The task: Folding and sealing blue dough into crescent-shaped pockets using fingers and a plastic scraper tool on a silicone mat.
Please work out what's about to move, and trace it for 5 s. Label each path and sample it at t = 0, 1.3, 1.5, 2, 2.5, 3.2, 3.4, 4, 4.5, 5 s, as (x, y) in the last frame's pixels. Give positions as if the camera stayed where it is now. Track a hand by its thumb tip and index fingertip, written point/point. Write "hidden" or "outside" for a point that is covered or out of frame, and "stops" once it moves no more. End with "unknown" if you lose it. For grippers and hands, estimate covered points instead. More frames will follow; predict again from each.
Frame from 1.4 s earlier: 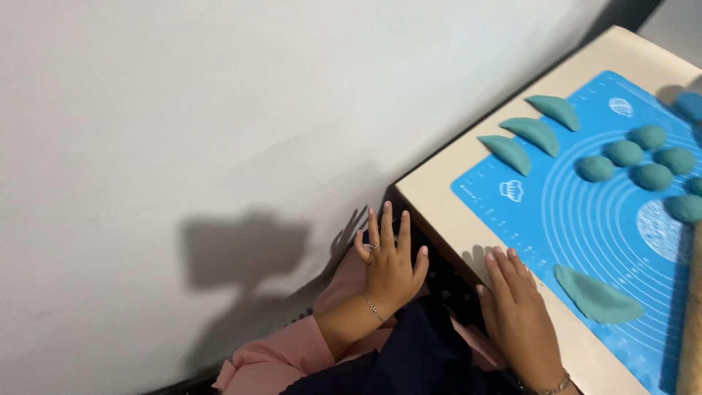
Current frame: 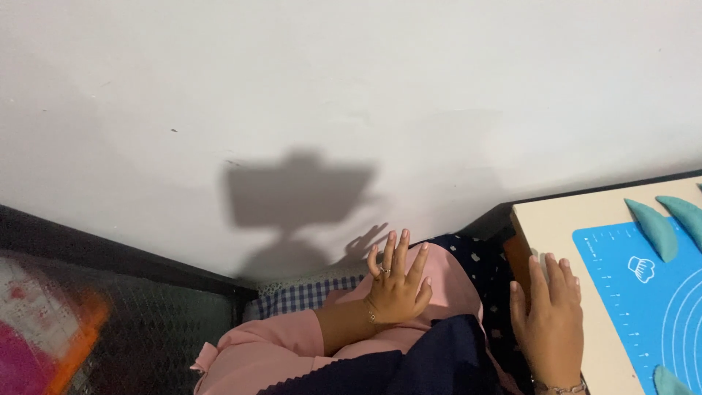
blue crescent dumpling: (655, 228) (655, 228) (655, 228) (655, 228) (655, 228) (655, 228) (647, 214) (640, 208) (656, 221) (653, 219)
left hand: (428, 277)/(427, 246) (415, 275)/(406, 242) (419, 277)/(409, 243) (425, 281)/(418, 246) (425, 277)/(417, 242) (512, 265)/(560, 236) (566, 261)/(572, 238) (646, 241)/(668, 224) (643, 235)/(658, 215) (636, 235)/(651, 216)
right hand: (515, 286)/(532, 259) (523, 283)/(539, 258) (522, 284)/(540, 259) (521, 283)/(539, 259) (511, 284)/(540, 252) (597, 244)/(626, 232) (650, 217)/(679, 209) (649, 231)/(645, 236) (664, 230)/(655, 239) (673, 227)/(689, 214)

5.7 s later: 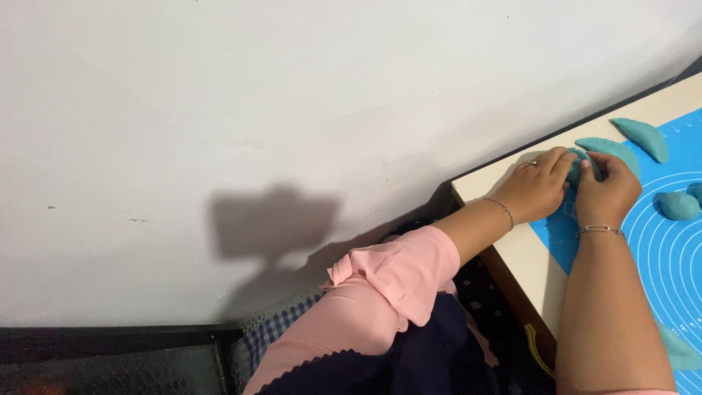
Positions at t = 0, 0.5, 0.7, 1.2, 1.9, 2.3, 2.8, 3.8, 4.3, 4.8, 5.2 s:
left hand: (560, 179)/(574, 155) (580, 164)/(586, 163) (588, 162)/(582, 162) (556, 152)/(568, 157) (552, 153)/(567, 154) (555, 150)/(570, 153) (552, 153)/(570, 153) (559, 149)/(570, 153) (560, 151)/(573, 154) (559, 149)/(576, 146) (562, 155)/(580, 149)
right hand: (587, 162)/(587, 155) (592, 168)/(588, 159) (592, 164)/(590, 160) (589, 167)/(589, 167) (587, 169)/(591, 170) (587, 168)/(591, 168) (589, 170)/(593, 173) (592, 171)/(595, 174) (588, 171)/(592, 171) (599, 173)/(601, 168) (596, 175)/(607, 169)

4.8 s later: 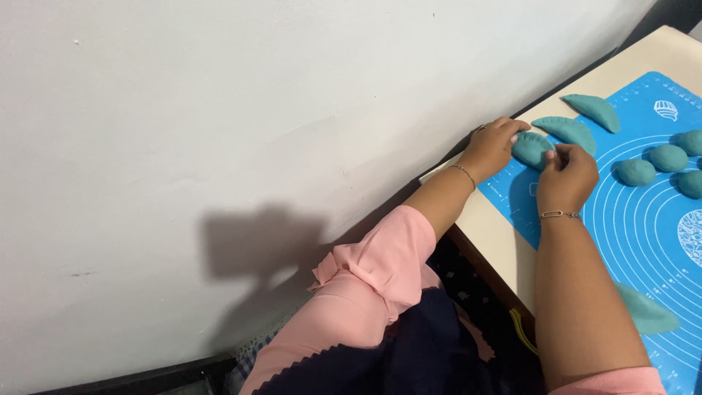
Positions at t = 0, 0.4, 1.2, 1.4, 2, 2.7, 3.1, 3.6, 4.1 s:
blue crescent dumpling: (533, 149) (536, 150) (536, 148) (537, 147) (538, 146) (540, 150) (545, 152) (550, 160) (536, 150)
left hand: (513, 134)/(529, 129) (517, 139)/(533, 132) (524, 147)/(542, 145) (526, 146)/(540, 144) (527, 148)/(540, 141) (528, 150)/(547, 140) (534, 153)/(547, 143) (536, 162)/(547, 152) (557, 187)/(571, 183)
right hand: (553, 153)/(555, 148) (552, 154)/(560, 147) (548, 157)/(543, 172) (539, 154)/(538, 164) (538, 154)/(541, 163) (541, 159)/(539, 160) (540, 161)/(547, 154) (541, 194)/(549, 182) (666, 287)/(681, 271)

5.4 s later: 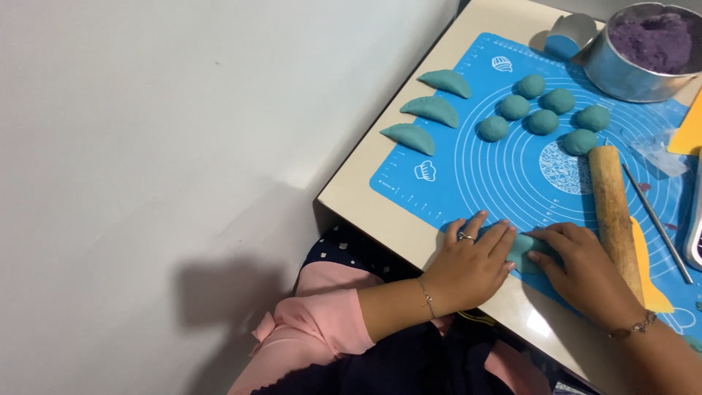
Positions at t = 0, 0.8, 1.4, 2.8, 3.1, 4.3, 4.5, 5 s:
folded blue dough pocket: (523, 251) (540, 240) (546, 245) (549, 227) (559, 234) (570, 265) (565, 264) (578, 240)
left hand: (512, 264)/(514, 229) (524, 257)/(523, 226) (525, 254)/(523, 244) (541, 248)/(523, 227) (522, 234)/(516, 229) (526, 240)/(524, 233) (533, 235)/(532, 227) (559, 229)/(551, 224)
right hand: (534, 256)/(528, 233) (531, 262)/(534, 239) (539, 263)/(550, 229) (541, 254)/(541, 248) (561, 244)/(556, 240) (552, 242)/(554, 239) (542, 242)/(544, 236) (558, 229)/(558, 228)

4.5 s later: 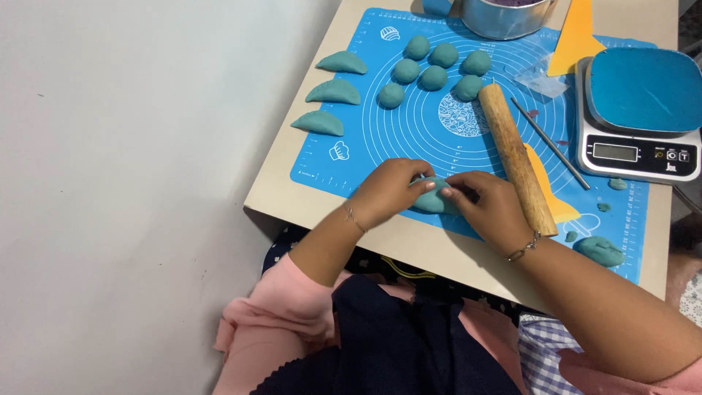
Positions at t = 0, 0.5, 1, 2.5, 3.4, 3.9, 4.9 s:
folded blue dough pocket: (432, 197) (441, 183) stops
left hand: (431, 183)/(433, 175) (451, 170)/(447, 168) (448, 176)/(444, 172) (460, 169)/(459, 168) (458, 169)/(458, 169) (451, 169)/(450, 169) (440, 167)/(439, 166)
right hand: (444, 187)/(446, 181) (458, 171)/(459, 170) (455, 165)/(456, 170) (462, 175)/(463, 172) (456, 172)/(459, 166) stops

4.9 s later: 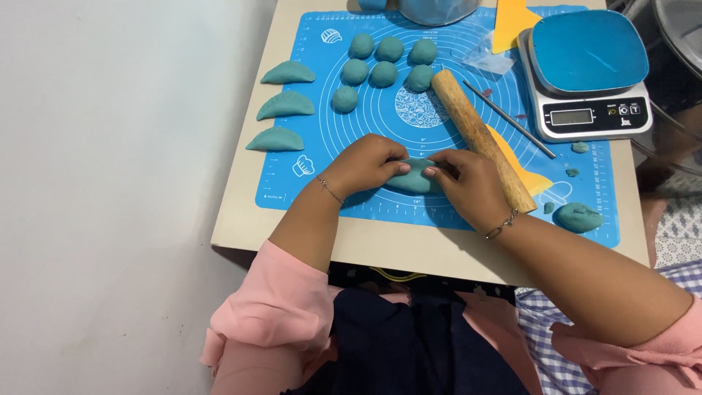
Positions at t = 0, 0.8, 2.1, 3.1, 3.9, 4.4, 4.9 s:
folded blue dough pocket: (415, 178) (418, 181) (418, 179) (413, 187) (416, 187) (414, 184) (412, 163)
left hand: (410, 165)/(409, 165) (412, 173)/(409, 174) (408, 169)/(409, 168) (414, 172)/(406, 177) (414, 174)/(412, 175) (418, 171)/(419, 167) (414, 170)/(407, 126)

